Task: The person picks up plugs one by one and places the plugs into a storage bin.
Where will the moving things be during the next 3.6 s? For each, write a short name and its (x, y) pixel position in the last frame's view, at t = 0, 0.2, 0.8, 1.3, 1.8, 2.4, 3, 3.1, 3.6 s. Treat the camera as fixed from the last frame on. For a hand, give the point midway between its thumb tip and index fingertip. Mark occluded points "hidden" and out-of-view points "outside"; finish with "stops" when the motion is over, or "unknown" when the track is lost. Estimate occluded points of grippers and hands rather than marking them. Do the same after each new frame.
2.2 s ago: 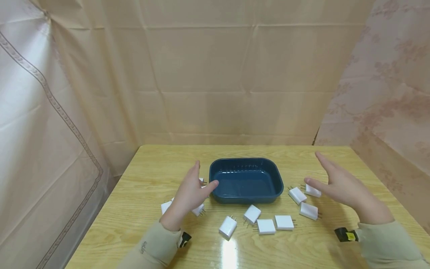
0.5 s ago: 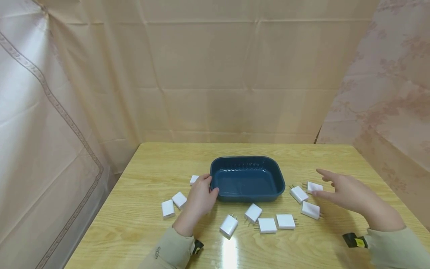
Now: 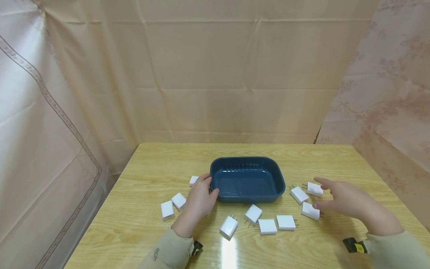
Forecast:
white charger plug: (310, 211) (310, 211) (308, 210) (309, 210) (309, 210) (313, 208) (320, 200) (320, 200) (320, 191)
right hand: (313, 192) (312, 197) (310, 208) (311, 213) (310, 214) (316, 213) (322, 204) (322, 203) (322, 195)

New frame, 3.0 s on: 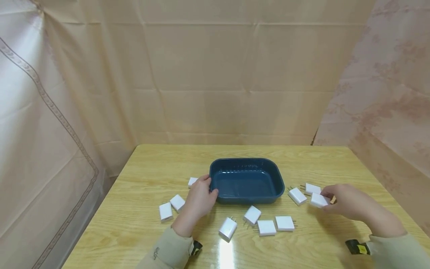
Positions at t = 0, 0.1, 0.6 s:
white charger plug: (319, 201) (319, 201) (319, 191)
right hand: (321, 205) (321, 204) (320, 196)

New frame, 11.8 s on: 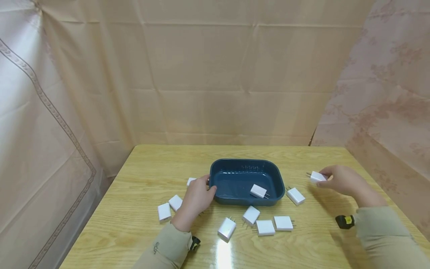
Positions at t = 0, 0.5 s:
white charger plug: (318, 178) (311, 171)
right hand: (318, 182) (311, 175)

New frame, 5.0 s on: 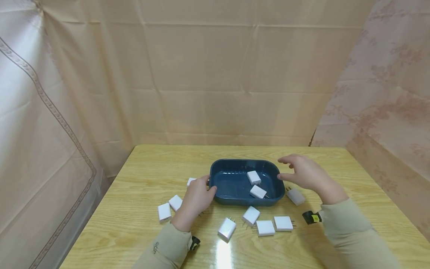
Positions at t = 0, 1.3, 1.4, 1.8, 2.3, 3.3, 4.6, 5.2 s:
right hand: (279, 169) (298, 168) (298, 168) (296, 171) (292, 177) (288, 188) (291, 196) (293, 196)

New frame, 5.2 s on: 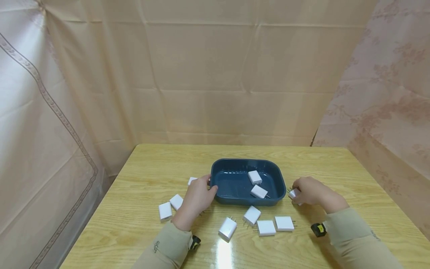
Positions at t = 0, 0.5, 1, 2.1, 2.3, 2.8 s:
white charger plug: (294, 194) (296, 188) (298, 180) (296, 179) (296, 191) (293, 185)
right hand: (294, 196) (294, 190) (297, 182) (293, 181) (292, 181) (289, 175)

